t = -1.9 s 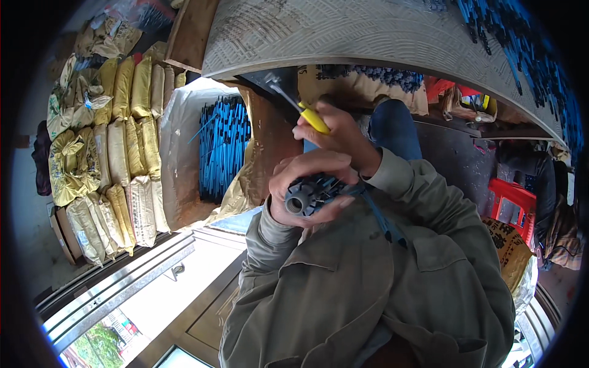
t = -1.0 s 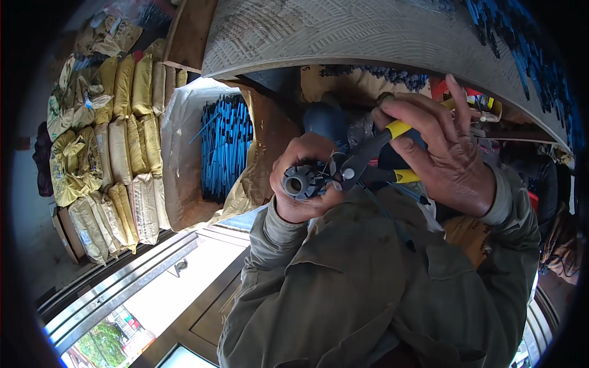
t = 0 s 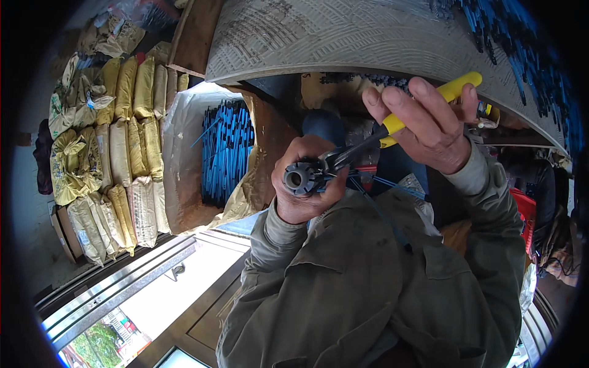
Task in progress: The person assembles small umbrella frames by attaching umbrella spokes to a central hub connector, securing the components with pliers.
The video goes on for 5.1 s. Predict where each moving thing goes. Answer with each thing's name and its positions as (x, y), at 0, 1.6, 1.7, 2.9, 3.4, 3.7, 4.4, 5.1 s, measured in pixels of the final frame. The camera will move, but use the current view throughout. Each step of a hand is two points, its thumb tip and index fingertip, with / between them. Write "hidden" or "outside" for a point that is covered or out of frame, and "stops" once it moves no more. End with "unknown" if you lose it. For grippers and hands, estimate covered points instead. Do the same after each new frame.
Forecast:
yellow-handled pliers: (385, 133) (387, 178) (387, 179) (378, 152) (385, 153) (378, 157) (398, 143) (411, 30)
blue-spoked umbrella frame: (315, 178) (310, 177) (308, 176) (318, 165) (318, 165) (316, 170) (332, 162) (277, 136)
left hand: (344, 170)/(329, 153) (347, 227)/(343, 158) (349, 225)/(342, 155) (359, 190)/(336, 140) (345, 184)/(320, 137) (342, 196)/(316, 150) (338, 192)/(329, 130) (197, 144)/(220, 97)
right hand: (370, 92)/(379, 93) (425, 205)/(406, 153) (429, 192)/(413, 139) (400, 157)/(406, 139) (401, 174)/(407, 156) (401, 173)/(398, 151) (424, 156)/(411, 133) (420, 51)/(418, 27)

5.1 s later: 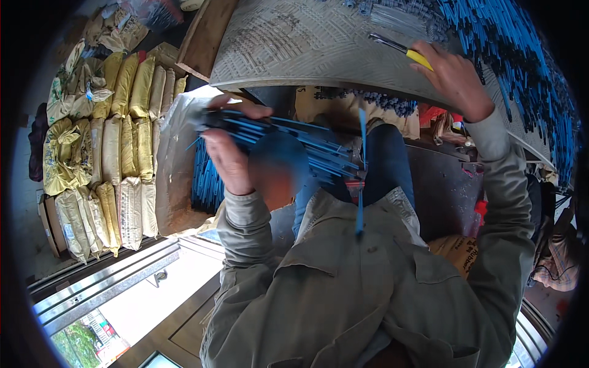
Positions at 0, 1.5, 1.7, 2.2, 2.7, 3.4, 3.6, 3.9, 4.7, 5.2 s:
yellow-handled pliers: (406, 52) (411, 68) stops
blue-spoked umbrella frame: (281, 140) (335, 177) (340, 193) (345, 198) (341, 185) (330, 180) (332, 178) (332, 182) (356, 198) (360, 199)
left hand: (205, 140)/(230, 99) (330, 176)/(329, 157) (337, 194)/(339, 185) (339, 201)/(334, 200) (340, 196)/(335, 183) (333, 192)/(339, 175) (330, 190)/(337, 175) (330, 194)/(337, 177) (355, 209)/(357, 186) (361, 205)/(356, 190)
right hand: (413, 72)/(413, 49) (341, 171)/(343, 168) (347, 189)/(352, 185) (351, 192)/(357, 187) (348, 194)/(354, 172) outside outside outside (387, 185)/(363, 152) (369, 208)/(365, 170)

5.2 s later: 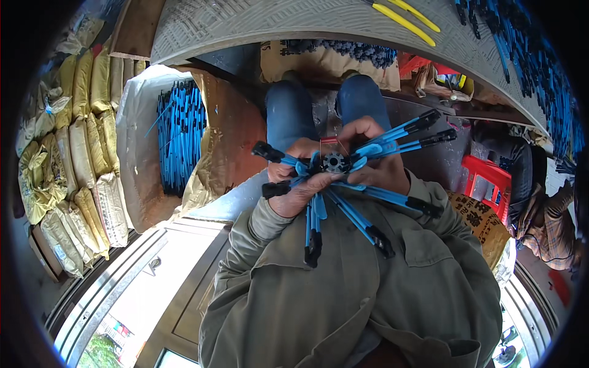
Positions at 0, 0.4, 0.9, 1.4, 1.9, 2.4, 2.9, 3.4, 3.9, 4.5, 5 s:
blue-spoked umbrella frame: (335, 171) (329, 174) (326, 176) (321, 180) (322, 172) (327, 178) (321, 191) (321, 196) (321, 203) (308, 178) (316, 133)
small grey hub connector: (334, 163) (327, 168) (326, 171) (322, 174) (321, 166) (329, 172) (328, 187) (324, 192) (323, 199) (308, 176) (320, 137)
left hand: (337, 177)/(330, 159) (332, 181)/(323, 163) (323, 186)/(314, 166) (322, 191)/(314, 169) (320, 182)/(317, 160) (322, 190)/(322, 162) (298, 164)/(312, 165) (304, 202)/(306, 187) (305, 205)/(308, 189) (300, 172)/(321, 151) (208, 127)/(222, 125)
right hand: (346, 183)/(339, 136) (337, 178)/(335, 148) (333, 173)/(325, 158) (328, 176)/(323, 164) (331, 187)/(328, 145) (335, 186)/(338, 158) (337, 200)/(333, 174) (335, 206)/(331, 179) (337, 208)/(329, 187) (322, 194)/(305, 158) (329, 172)/(323, 136)

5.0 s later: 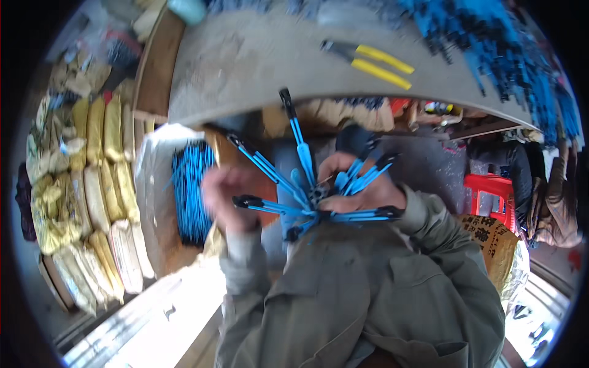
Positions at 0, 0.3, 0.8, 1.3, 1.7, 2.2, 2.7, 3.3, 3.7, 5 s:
yellow-handled pliers: (365, 60) (365, 60) (365, 60) (365, 60) (365, 60) (365, 60) (365, 60) (365, 60) (355, 56) (340, 212)
blue-spoked umbrella frame: (315, 191) (285, 176) (309, 164) (301, 183) (315, 191) (298, 226) (302, 247) (296, 216) (298, 215) (298, 239)
small grey hub connector: (318, 194) hidden hidden hidden (323, 196) (297, 223) (302, 246) (294, 224) (294, 218) (296, 236)
left hand: (226, 193)/(237, 190) (288, 219)/(267, 195) (305, 188)/(306, 171) (301, 197)/(299, 177) (319, 207)/(314, 188) (309, 239)/(307, 214) (323, 258)/(311, 234) (316, 219)/(307, 209) (320, 221)/(309, 205) (325, 249)/(313, 213)
right hand: (329, 222)/(321, 193) (290, 203)/(293, 185) (314, 190)/(319, 171) (322, 204)/(316, 168) (330, 207)/(335, 163) (336, 227)/(318, 208) (317, 250)/(315, 242) (332, 176)/(337, 166) (361, 67)/(369, 56) (353, 210)/(364, 200)

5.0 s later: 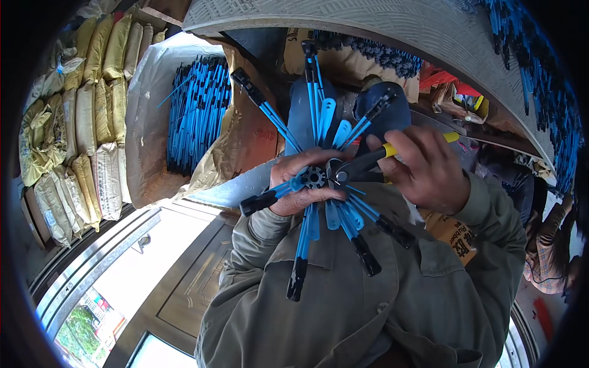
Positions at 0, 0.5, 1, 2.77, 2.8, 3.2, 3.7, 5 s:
yellow-handled pliers: (377, 163) (379, 194) (380, 154) (376, 167) (377, 164) (371, 158) (380, 147) (397, 156)
blue-spoked umbrella frame: (316, 180) (316, 186) (317, 180) (322, 172) (323, 173) (324, 168) (334, 164) (338, 163)
small grey hub connector: (314, 177) (314, 184) (314, 178) (319, 171) (320, 170) (321, 166) (328, 163) (331, 161)
left hand: (345, 201)/(341, 154) (336, 218)/(344, 168) (347, 198)/(341, 152) (349, 199)/(346, 154) (351, 198)/(346, 153) (355, 189)/(342, 145) (359, 184)/(347, 142) (347, 201)/(353, 157)
right hand: (387, 166)/(406, 159) (403, 218)/(397, 191) (382, 144)/(383, 130) (395, 183)/(388, 156) (395, 179)/(388, 153) (387, 166)/(384, 149) (392, 152)/(403, 139) (415, 181)/(407, 154)

